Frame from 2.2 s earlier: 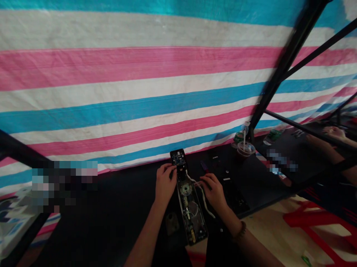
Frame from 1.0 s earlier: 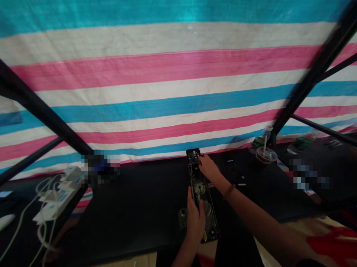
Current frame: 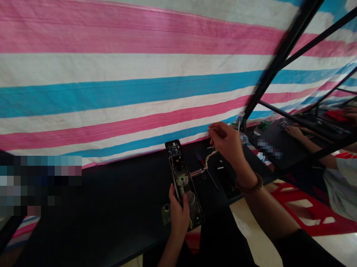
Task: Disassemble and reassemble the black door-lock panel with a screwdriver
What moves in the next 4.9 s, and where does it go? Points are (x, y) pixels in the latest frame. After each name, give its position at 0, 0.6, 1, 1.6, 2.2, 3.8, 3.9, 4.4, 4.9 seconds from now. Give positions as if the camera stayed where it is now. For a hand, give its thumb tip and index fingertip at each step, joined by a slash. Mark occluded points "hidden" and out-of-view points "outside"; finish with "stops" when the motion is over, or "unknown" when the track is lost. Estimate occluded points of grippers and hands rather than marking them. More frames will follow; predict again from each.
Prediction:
white ribbon cable: (207, 160) (207, 169) (205, 169) (202, 169) stops
left hand: (182, 193)/(171, 185) (185, 197)/(173, 187) (184, 198)/(173, 188) (184, 198)/(173, 189) (179, 199)/(172, 190) (178, 198)/(173, 189) (179, 198)/(171, 189) (177, 200)/(172, 190) (176, 201)/(173, 191)
right hand: (208, 130)/(208, 129) (194, 145)/(195, 144) (175, 159)/(172, 155) (165, 160)/(160, 159) (175, 173)/(172, 172) (191, 186)/(187, 177) (191, 186)/(187, 177) (195, 185)/(190, 179) (195, 187)/(189, 179)

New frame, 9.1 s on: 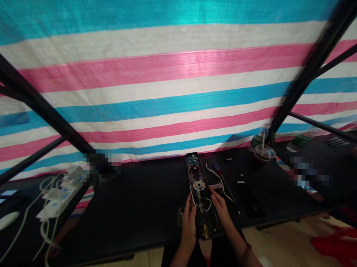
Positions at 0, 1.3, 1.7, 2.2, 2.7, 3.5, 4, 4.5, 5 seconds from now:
right hand: (212, 195)/(207, 187) (207, 197)/(206, 185) (210, 193)/(208, 183) (188, 174)/(188, 174) (188, 171)/(189, 172) (193, 174)/(190, 175) stops

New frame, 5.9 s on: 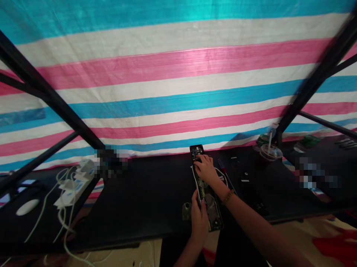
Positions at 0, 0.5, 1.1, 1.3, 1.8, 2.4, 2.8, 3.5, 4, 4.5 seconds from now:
left hand: (201, 199)/(198, 190) (202, 200)/(200, 191) (203, 200)/(203, 196) (203, 200)/(204, 197) (203, 200)/(197, 192) stops
right hand: (197, 167)/(194, 166) (194, 168)/(189, 165) (199, 171)/(191, 171) (200, 161)/(193, 160) (193, 158)/(190, 159) (194, 159)/(194, 161) (194, 159)/(194, 162) (195, 160)/(193, 161) (196, 160)/(194, 160) (198, 162)/(195, 161)

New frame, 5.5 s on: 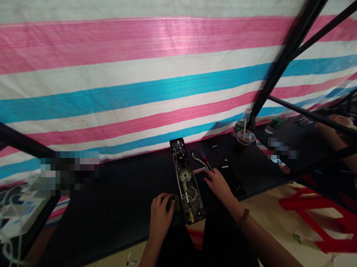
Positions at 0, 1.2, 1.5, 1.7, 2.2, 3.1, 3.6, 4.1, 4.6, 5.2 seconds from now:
small metal plate with round hole: (173, 202) (183, 182) (183, 183) (183, 183) (182, 184) (183, 183) (182, 183) (181, 183) (181, 184) (185, 179)
left hand: (172, 201)/(172, 195) (177, 182)/(177, 178) (178, 183)/(178, 179) (178, 184)/(178, 179) (177, 184)/(177, 180) (178, 184)/(178, 180) (177, 185)/(177, 181) (175, 184)/(175, 180) (173, 186)/(173, 182) (182, 176)/(183, 172)
right hand: (207, 178)/(204, 175) (186, 177)/(182, 174) (187, 177)/(183, 174) (187, 177)/(182, 175) (187, 177)/(181, 175) (186, 177)/(181, 175) (186, 175)/(181, 174) (185, 172)/(181, 169) (185, 177)/(183, 175) (193, 181)/(189, 172)

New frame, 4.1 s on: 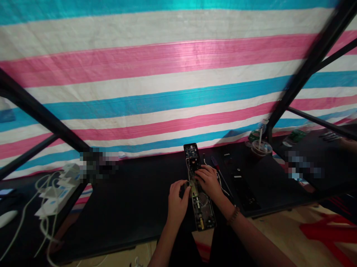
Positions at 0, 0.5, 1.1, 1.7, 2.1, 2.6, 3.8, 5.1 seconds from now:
left hand: (188, 187)/(187, 183) (186, 188)/(186, 185) (194, 180)/(195, 176) (197, 184)/(197, 180) (197, 184)/(197, 179) (195, 190)/(191, 178) (199, 204)/(191, 191) (202, 207)/(193, 194)
right hand: (197, 176)/(193, 173) (197, 182)/(195, 180) (205, 187)/(201, 176) (215, 196)/(212, 189) (206, 189)/(203, 180) (202, 186)/(201, 176) (204, 156)/(204, 155) (197, 159)/(196, 160)

